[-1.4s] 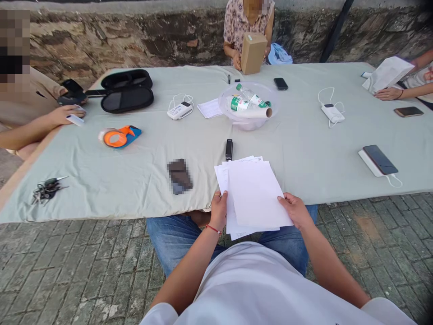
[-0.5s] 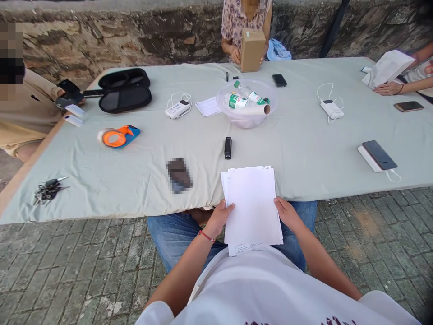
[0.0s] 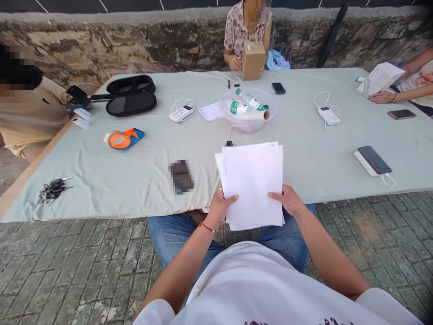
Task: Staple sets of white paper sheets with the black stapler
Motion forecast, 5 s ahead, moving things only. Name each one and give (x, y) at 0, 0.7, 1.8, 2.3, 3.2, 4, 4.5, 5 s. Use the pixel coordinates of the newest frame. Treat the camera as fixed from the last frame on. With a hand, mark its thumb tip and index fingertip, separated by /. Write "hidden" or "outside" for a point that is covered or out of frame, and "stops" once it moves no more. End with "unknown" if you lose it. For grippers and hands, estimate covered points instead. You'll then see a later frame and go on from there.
stack of white paper sheets: (252, 185) (261, 163) (264, 163) (256, 206) (257, 214) stops
left hand: (239, 196)/(234, 183) (243, 170)/(243, 161) (245, 182)/(245, 176) (246, 213)/(251, 214) (246, 212)/(249, 210) (244, 213)/(248, 210) (244, 209)/(247, 210) (242, 204)/(247, 204)
right hand: (269, 194)/(266, 189) (275, 161)/(271, 154) (279, 167)/(275, 160) (274, 208)/(269, 211) (258, 174)/(255, 174) (263, 179)/(258, 177) (254, 176)/(249, 175) (240, 173)/(243, 179)

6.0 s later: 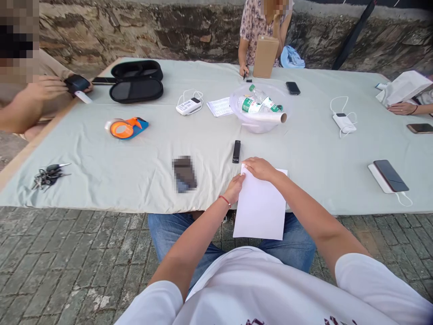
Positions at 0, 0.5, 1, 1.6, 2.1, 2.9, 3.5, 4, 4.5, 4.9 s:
stack of white paper sheets: (261, 203) (261, 204) (260, 203) (259, 203) (262, 199) (263, 199) (262, 198) (259, 195) stops
left hand: (247, 172)/(247, 176) (246, 173)/(246, 176) (244, 174)/(246, 174) (244, 174)/(245, 175) (242, 172)/(243, 174) (242, 176)/(243, 176) (243, 180)/(245, 178) (241, 175)/(241, 177) (246, 177)/(245, 179) (244, 182)/(244, 188)
right hand: (245, 165)/(241, 164) (244, 168)/(238, 165) (276, 171)/(275, 176) (280, 172)/(275, 172) (284, 172)/(278, 177) (282, 191)/(275, 189) (286, 179)/(278, 177) (279, 177)/(276, 178) (246, 168)/(244, 168) (246, 164)/(248, 167)

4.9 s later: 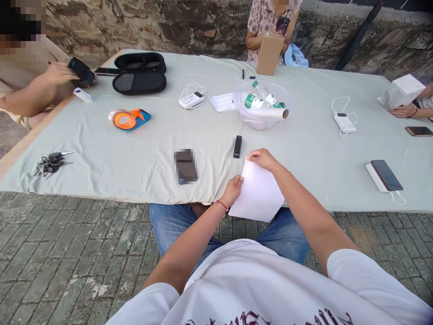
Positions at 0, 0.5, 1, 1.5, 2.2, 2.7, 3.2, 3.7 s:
stack of white paper sheets: (257, 191) (255, 191) (248, 188) (246, 188) (244, 188) (239, 188) stops
left hand: (245, 176)/(244, 182) (241, 171)/(241, 177) (235, 168)/(232, 171) (234, 167)/(232, 171) (233, 167)/(230, 170) stops
right hand: (247, 158)/(248, 162) (243, 158)/(247, 161) (244, 158)/(244, 159) (240, 157)/(242, 158) (237, 155)/(240, 156) (232, 140)/(239, 135) (230, 144)/(235, 135) (231, 144)/(236, 135)

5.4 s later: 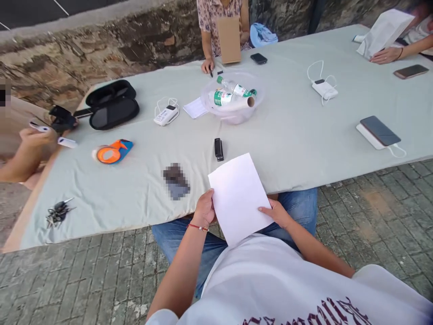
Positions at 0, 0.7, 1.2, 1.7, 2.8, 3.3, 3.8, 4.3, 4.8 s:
stack of white paper sheets: (239, 199) (259, 187) (253, 192) (260, 189) (251, 185) (251, 185) (255, 185) (253, 198) (252, 203)
right hand: (259, 209)/(256, 203) (288, 192)/(287, 189) (276, 198)/(274, 195) (283, 197)/(284, 190) (279, 191)/(276, 189) (278, 192)/(275, 188) (288, 185)/(286, 187) (277, 194)/(274, 198) (273, 196)/(269, 197)

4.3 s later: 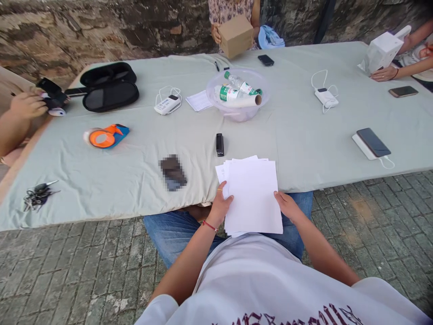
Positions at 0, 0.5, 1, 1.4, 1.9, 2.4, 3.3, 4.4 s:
stack of white paper sheets: (251, 196) (250, 201) (253, 198) (250, 141) (247, 151) (242, 142) (248, 199) (249, 204)
left hand: (235, 196)/(226, 182) (222, 191)/(223, 194) (238, 200)/(240, 197) (223, 164)/(221, 158) (232, 158)/(230, 149) (226, 154)/(225, 149) (230, 193)/(236, 191) (238, 186)/(244, 187)
right hand: (275, 193)/(271, 197) (271, 194)/(267, 195) (265, 183)/(263, 183) (268, 159)/(263, 149) (262, 148)/(258, 142) (261, 156)/(256, 150) (276, 203)/(274, 211) (254, 162)/(262, 169)

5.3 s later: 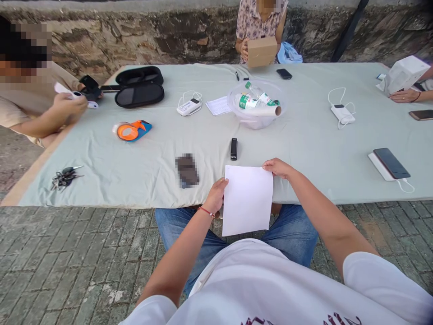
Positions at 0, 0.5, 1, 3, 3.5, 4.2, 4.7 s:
stack of white paper sheets: (248, 200) (250, 193) (250, 189) stops
right hand: (262, 170)/(262, 171) (262, 160)/(261, 162) (259, 160)/(255, 154) (252, 158)/(247, 159) (251, 158)/(246, 160) (264, 163)/(264, 166) (269, 163)/(269, 165)

